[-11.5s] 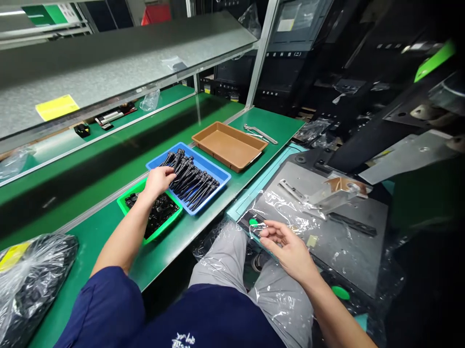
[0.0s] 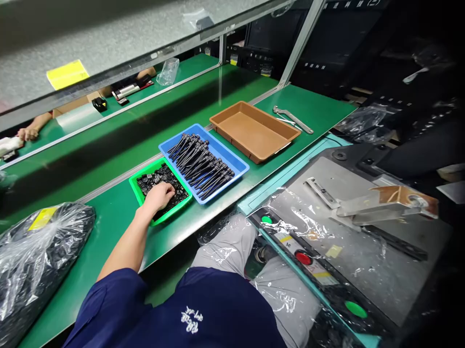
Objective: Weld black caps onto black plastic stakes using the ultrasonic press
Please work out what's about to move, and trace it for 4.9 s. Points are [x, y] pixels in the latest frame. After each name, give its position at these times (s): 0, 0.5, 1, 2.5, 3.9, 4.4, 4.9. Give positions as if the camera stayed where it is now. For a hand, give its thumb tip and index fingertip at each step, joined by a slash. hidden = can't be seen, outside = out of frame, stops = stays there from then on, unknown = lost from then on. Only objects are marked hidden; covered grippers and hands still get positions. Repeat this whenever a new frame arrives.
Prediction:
clear plastic film sheet: [287, 249] [287, 249] [287, 249] [287, 249] [287, 249] [287, 249] [298, 251]
black plastic stake: hidden [321, 286] [258, 239] [296, 248] [450, 210] [431, 196] [425, 196]
small black cap: hidden [176, 188] [253, 227] [300, 243] [457, 206] [429, 190] [431, 192]
left hand: [173, 192]/[174, 193] [178, 192]/[176, 187] [251, 235]/[250, 223] [299, 256]/[300, 241] [330, 236]/[330, 231] [312, 235]/[311, 234] [308, 236]/[307, 234]

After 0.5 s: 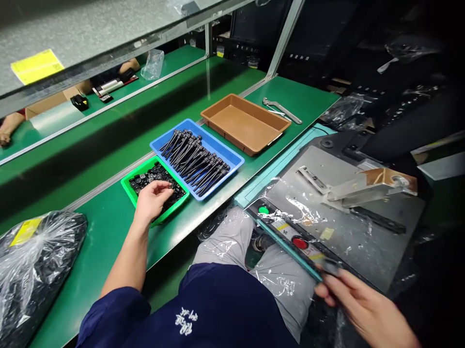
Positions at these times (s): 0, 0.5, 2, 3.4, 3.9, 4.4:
black plastic stake: [320, 268] [258, 230] [294, 235] [427, 187] [409, 175] [404, 176]
small black cap: [171, 187] [254, 220] [299, 230] [434, 183] [408, 169] [410, 172]
left hand: [174, 190]/[172, 186] [252, 227]/[250, 215] [298, 243]/[298, 228] [325, 220]/[323, 215] [307, 221]/[306, 220] [304, 222]/[302, 221]
right hand: [312, 269]/[305, 273] [268, 241]/[258, 241] [284, 238]/[276, 233] [431, 191]/[427, 183] [409, 173]/[402, 173] [412, 176]/[401, 175]

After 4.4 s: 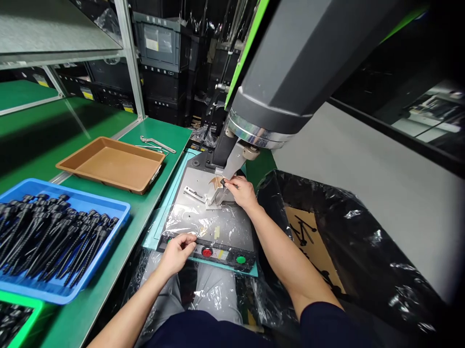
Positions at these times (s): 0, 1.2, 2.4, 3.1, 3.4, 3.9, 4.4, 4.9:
clear plastic film sheet: [207, 249] [208, 227] [215, 209] [214, 212] [214, 212] [213, 205] [214, 204] [213, 201]
left hand: [196, 243]/[197, 240] [178, 206]/[174, 207] [197, 156]/[194, 159] [201, 156]/[199, 159] [202, 156]/[201, 158] [218, 182]/[217, 163] [221, 192]/[221, 172] [179, 218]/[178, 213]
right hand: [225, 183]/[222, 183] [242, 213]/[240, 216] [252, 172]/[251, 169] [250, 178]/[249, 177] [251, 177]/[248, 174] [227, 198]/[230, 178] [227, 198]/[230, 181] [246, 276]/[241, 272]

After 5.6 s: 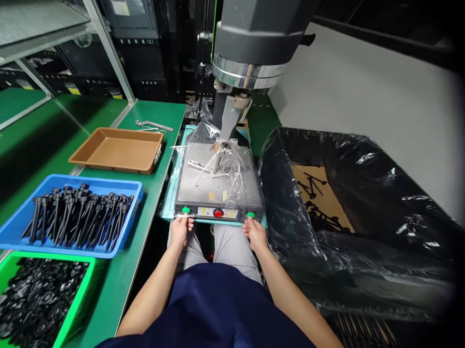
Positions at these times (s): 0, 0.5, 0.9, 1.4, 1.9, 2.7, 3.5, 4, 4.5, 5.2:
clear plastic film sheet: [217, 166] [219, 173] [218, 173] [217, 173] [217, 175] [215, 223] [213, 227] [216, 218] stops
black plastic stake: [224, 147] [224, 147] [224, 147] [224, 147] [224, 147] [224, 147] [224, 147] [225, 147] [233, 157] [224, 207]
small black cap: [224, 145] [224, 145] [224, 145] [224, 145] [224, 145] [224, 145] [224, 145] [225, 145] [245, 150] [235, 192]
left hand: [189, 212]/[189, 218] [189, 210]/[190, 219] [190, 216]/[189, 220] [175, 214]/[175, 208] [164, 213]/[164, 210] [156, 268]/[154, 260] [158, 269]/[157, 262] [153, 273]/[155, 273] [184, 273]/[183, 266] [222, 216]/[222, 212]
right hand: [248, 215]/[246, 222] [249, 214]/[246, 220] [245, 219]/[243, 225] [260, 223]/[252, 214] [269, 219]/[267, 219] [279, 272]/[276, 271] [245, 236]/[239, 236] [225, 148]/[221, 145] [242, 154]/[240, 146] [238, 195]/[231, 188]

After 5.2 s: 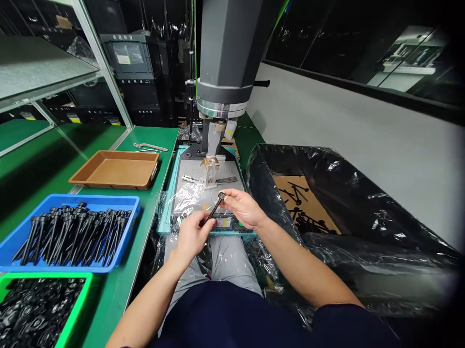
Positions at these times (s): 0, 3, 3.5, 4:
black plastic stake: [214, 209] hidden hidden [138, 172]
small black cap: [222, 195] hidden hidden [140, 166]
black plastic stake with head: hidden hidden outside [303, 282]
black plastic stake with head: hidden hidden outside [295, 269]

